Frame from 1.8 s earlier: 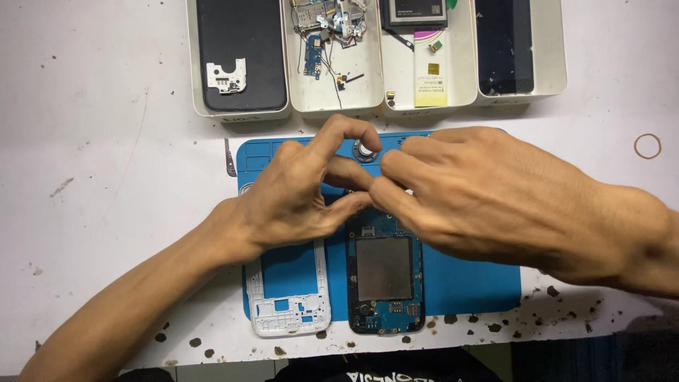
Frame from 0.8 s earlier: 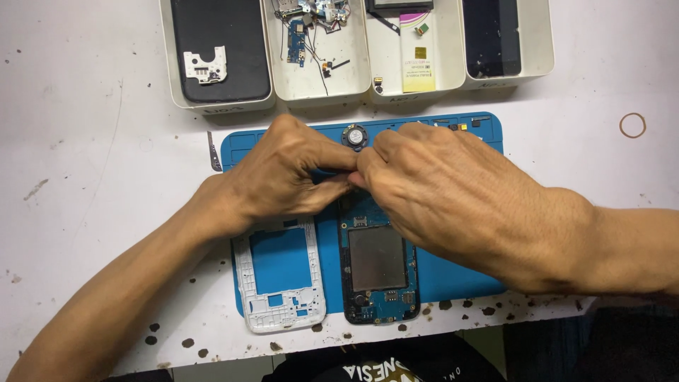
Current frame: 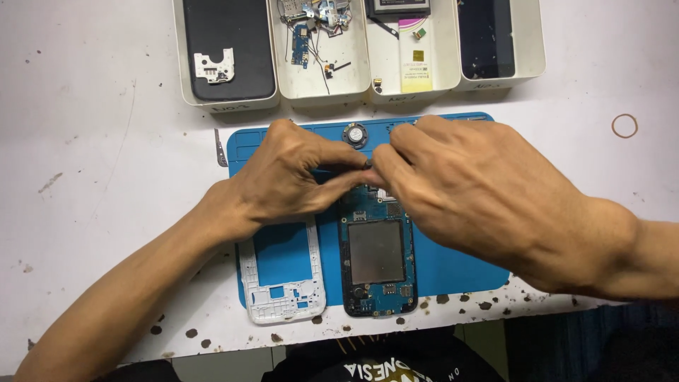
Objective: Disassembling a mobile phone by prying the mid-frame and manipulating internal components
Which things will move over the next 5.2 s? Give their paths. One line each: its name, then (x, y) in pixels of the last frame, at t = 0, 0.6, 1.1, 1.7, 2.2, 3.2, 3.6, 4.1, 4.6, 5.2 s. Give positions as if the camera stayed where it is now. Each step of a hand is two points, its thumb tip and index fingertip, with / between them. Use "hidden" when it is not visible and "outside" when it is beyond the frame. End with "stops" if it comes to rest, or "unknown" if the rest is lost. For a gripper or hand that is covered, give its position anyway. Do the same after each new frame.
small black-handled screwdriver: (367, 163) hidden hidden (366, 162) (314, 110) (331, 128) (362, 143) (397, 161) (384, 158) (376, 168)
metal spudger pry tool: hidden hidden hidden (544, 209) (516, 195) (553, 173) (558, 173) (547, 163) stops
left hand: (379, 186)/(374, 176) (356, 168)/(357, 182) (373, 173)/(368, 176) (373, 178)/(381, 162) (327, 139)/(335, 113) (339, 144)/(360, 116) (354, 162)/(380, 134) (358, 173)/(374, 152) (355, 198)/(358, 177) (357, 198)/(361, 176)
right hand: (377, 181)/(412, 174) (358, 170)/(393, 182) (406, 173)/(396, 184) (436, 155)/(453, 144) (492, 197)/(498, 195) (537, 153)/(543, 160) (519, 147)/(521, 118) (404, 144)/(392, 138) (397, 137)/(385, 135) (390, 159)/(377, 158)

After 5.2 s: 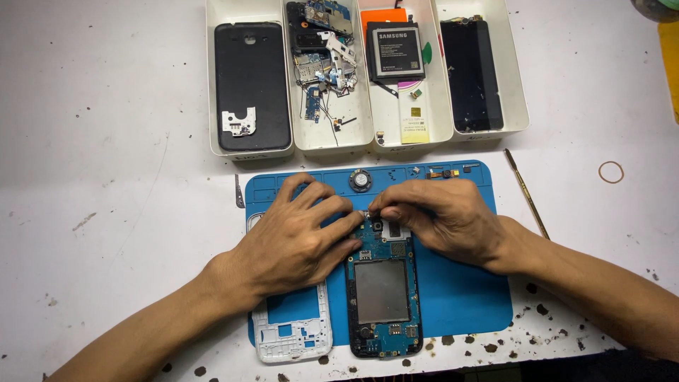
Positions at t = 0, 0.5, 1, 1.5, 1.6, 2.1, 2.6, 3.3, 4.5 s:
left hand: (359, 239)/(362, 219) (362, 243)/(363, 217) (362, 240)/(357, 223) (363, 244)/(359, 222) (362, 243)/(360, 221) (367, 241)/(373, 194) (371, 234)/(376, 204) (371, 218)/(372, 198) (365, 226)/(350, 186)
right hand: (388, 205)/(376, 204) (384, 218)/(376, 207) (362, 237)/(364, 228) (368, 239)/(363, 228) (368, 239)/(363, 228) (361, 245)/(368, 230) (365, 237)/(370, 237) (359, 220)/(395, 236) (356, 228)/(386, 220)

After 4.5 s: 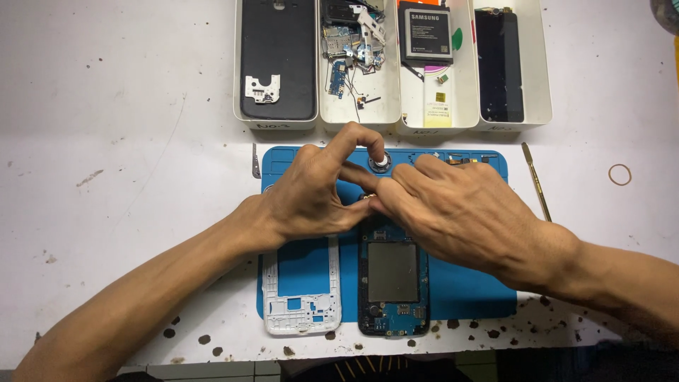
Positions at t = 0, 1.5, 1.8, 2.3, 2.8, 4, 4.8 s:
small black-handled screwdriver: hidden (439, 189) (439, 203) (447, 203) (440, 202) (438, 202) (439, 197)
left hand: (387, 203)/(380, 159) (379, 198)/(392, 178) (361, 188)/(395, 184) (377, 189)/(424, 183) (352, 200)/(389, 194) (385, 184)/(394, 160) (358, 200)/(370, 185)
right hand: (378, 204)/(408, 199) (451, 197)/(444, 185) (451, 213)/(443, 201) (448, 212)/(450, 204) (448, 215)/(442, 200) (446, 215)/(439, 201) (449, 211)/(443, 194)

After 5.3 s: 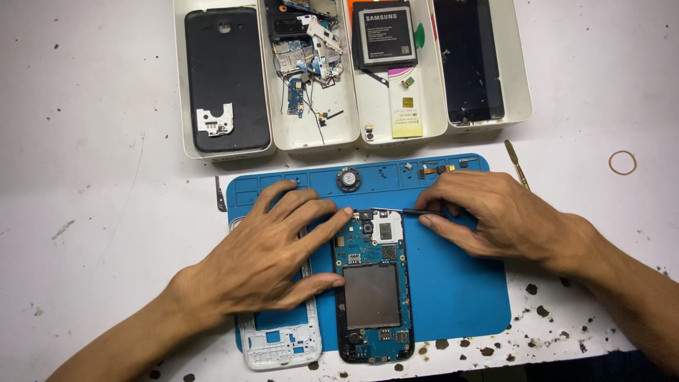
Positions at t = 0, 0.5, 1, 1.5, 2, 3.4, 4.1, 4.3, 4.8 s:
left hand: (343, 284)/(350, 211) (351, 297)/(349, 211) (346, 293)/(341, 211) (340, 291)/(331, 219) (339, 273)/(336, 214) (358, 235)/(332, 245) (308, 201)/(290, 206) (331, 216)/(310, 212) (328, 234)/(356, 216)

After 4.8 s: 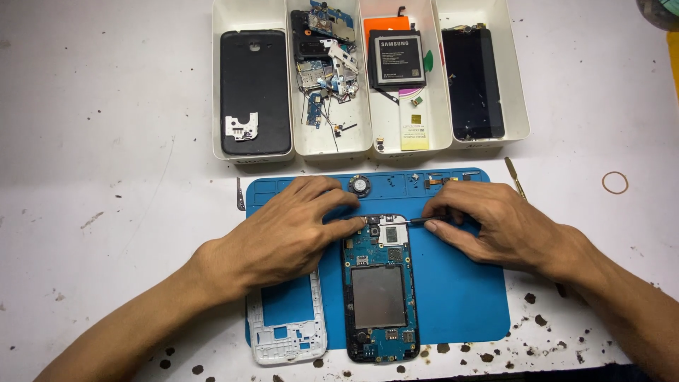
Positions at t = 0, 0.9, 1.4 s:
left hand: (339, 235)/(366, 220) (346, 209)/(338, 203) (352, 226)/(353, 213)

